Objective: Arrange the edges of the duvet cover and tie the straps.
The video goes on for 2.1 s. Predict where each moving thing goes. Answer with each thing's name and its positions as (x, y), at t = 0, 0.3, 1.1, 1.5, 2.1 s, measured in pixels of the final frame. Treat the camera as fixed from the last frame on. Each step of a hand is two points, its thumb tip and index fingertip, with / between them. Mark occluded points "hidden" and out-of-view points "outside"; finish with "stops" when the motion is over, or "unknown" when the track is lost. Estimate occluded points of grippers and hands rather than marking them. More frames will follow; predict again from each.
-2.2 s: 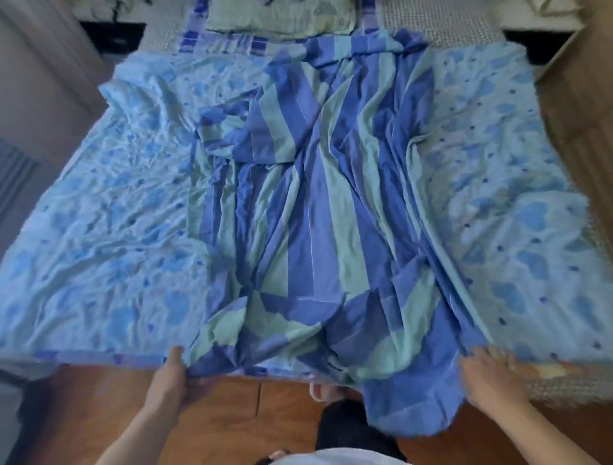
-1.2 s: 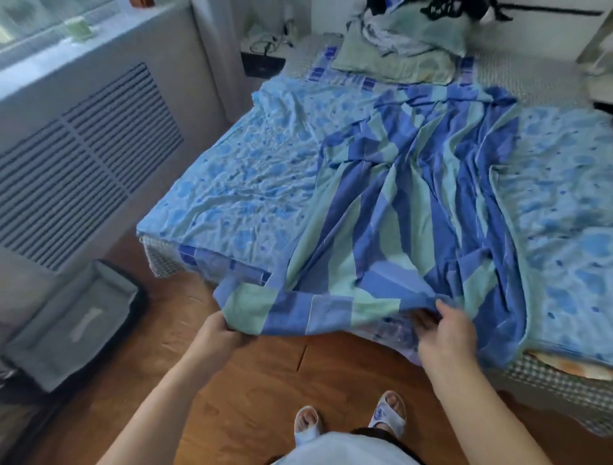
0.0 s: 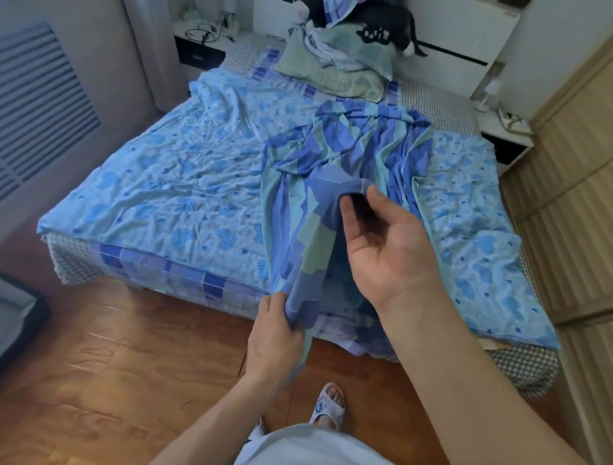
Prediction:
blue and green striped duvet cover: (335, 187) (330, 203) (323, 228) (322, 242) (353, 226)
left hand: (299, 317)/(294, 309) (183, 333)/(196, 323) (106, 308)/(115, 282) (101, 401)/(94, 380) (264, 308)/(256, 293)
right hand: (364, 190)/(360, 185) (367, 207)/(369, 202) (388, 329)/(393, 325) (345, 352)/(352, 333) (277, 297)/(271, 290)

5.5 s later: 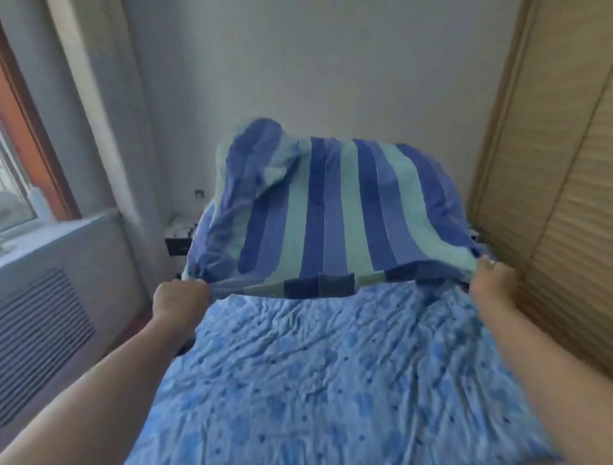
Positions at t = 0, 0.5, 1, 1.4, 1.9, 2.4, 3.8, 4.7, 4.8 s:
blue and green striped duvet cover: (330, 211) (381, 404) (418, 417) (419, 374) (436, 411) (475, 446) (425, 399) (445, 406) (449, 402)

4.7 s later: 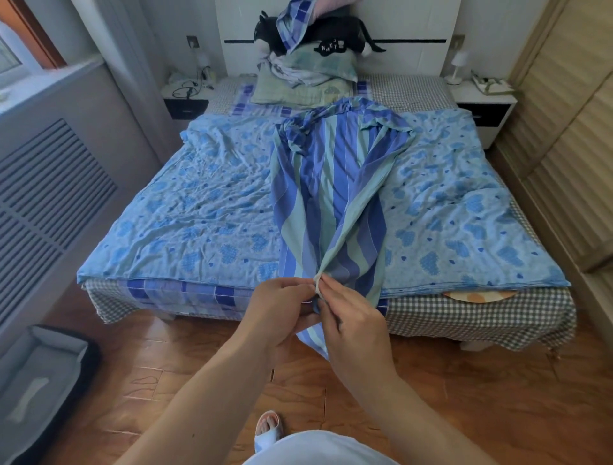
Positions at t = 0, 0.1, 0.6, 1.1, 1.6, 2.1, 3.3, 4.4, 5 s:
blue and green striped duvet cover: (333, 197) (337, 194) (370, 158) (414, 86) (449, 84) (491, 57) (488, 69) (477, 112) (454, 100)
left hand: (315, 293)/(327, 293) (312, 286)/(323, 281) (388, 215)/(398, 194) (502, 16)/(478, 25) (410, 71)/(408, 70) (483, 72)/(467, 70) (509, 45)/(500, 57) (454, 140)/(457, 137) (439, 64)/(443, 64)
right hand: (323, 298)/(318, 274) (317, 301)/(320, 270) (408, 222)/(403, 210) outside outside outside outside outside outside

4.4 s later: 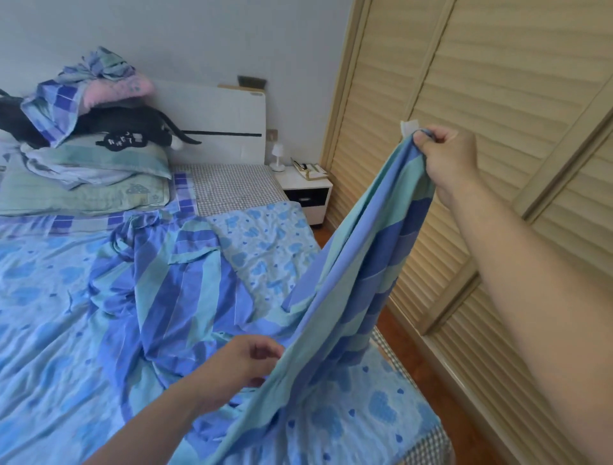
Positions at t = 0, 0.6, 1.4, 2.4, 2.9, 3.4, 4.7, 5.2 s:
blue and green striped duvet cover: (302, 331) (263, 321) (227, 340) (319, 322) (318, 314) (310, 316) (284, 328) (274, 357)
left hand: (281, 368)/(285, 365) (227, 262)/(232, 265) (275, 366)/(282, 367) (371, 208)/(367, 213) (361, 234)/(355, 240) (348, 223)/(325, 228) (271, 321)/(260, 331) (266, 377)/(246, 392)
right hand: (414, 136)/(410, 138) (456, 131)/(453, 142) (373, 152)/(369, 153) (438, 109)/(427, 98) (442, 107)/(433, 96) (413, 123)/(405, 108) (454, 91)/(446, 106) (450, 152)/(442, 159)

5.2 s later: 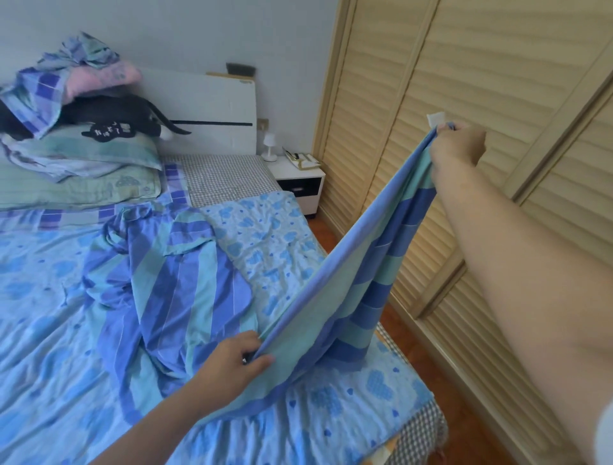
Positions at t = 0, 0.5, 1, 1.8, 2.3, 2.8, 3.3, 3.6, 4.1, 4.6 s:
blue and green striped duvet cover: (278, 336) (233, 327) (235, 323) (279, 314) (291, 288) (277, 316) (240, 329) (269, 308) (256, 298) (249, 289)
left hand: (270, 355)/(251, 369) (276, 368)/(283, 369) (294, 346)/(288, 355) (234, 300)/(224, 308) (180, 270)/(182, 276) (261, 332)/(252, 332) (285, 357)/(285, 337) (282, 350)/(280, 344) (299, 344)/(292, 312) (276, 318)/(278, 311)
right hand: (443, 135)/(436, 141) (446, 142)/(447, 149) (448, 116)/(442, 122) (460, 110)/(450, 116) (448, 123)/(441, 126) (333, 222)/(326, 220) (356, 349)/(371, 356) (415, 289)/(397, 278) (422, 290)/(412, 281) (406, 282)/(396, 273)

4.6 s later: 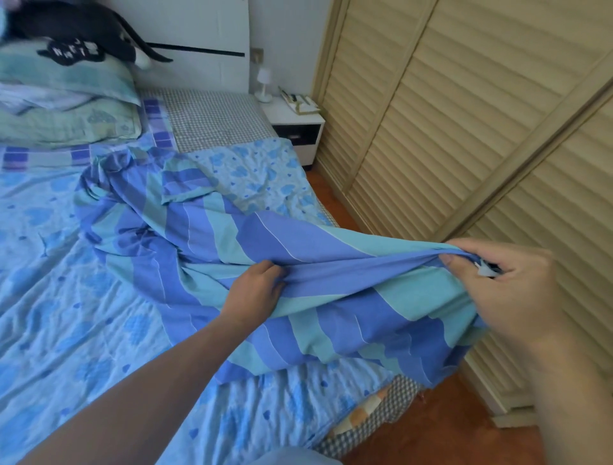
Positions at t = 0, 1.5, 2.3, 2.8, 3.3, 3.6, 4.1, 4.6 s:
blue and green striped duvet cover: (254, 254) (268, 237) (335, 294) (328, 286) (327, 288) (330, 294) (272, 307) (326, 261)
left hand: (280, 282)/(282, 274) (69, 137)/(54, 145) (303, 336)/(302, 326) (289, 314)/(286, 308) (282, 313)/(284, 313) (159, 222)/(167, 222) (110, 317)/(118, 330) (52, 95)/(74, 104)
right hand: (444, 256)/(441, 248) (342, 132)/(367, 134) (466, 190)/(486, 206) (480, 187)/(512, 203) (490, 188)/(528, 204) (457, 201)/(474, 220) (365, 300)/(381, 300) (424, 132)/(439, 144)

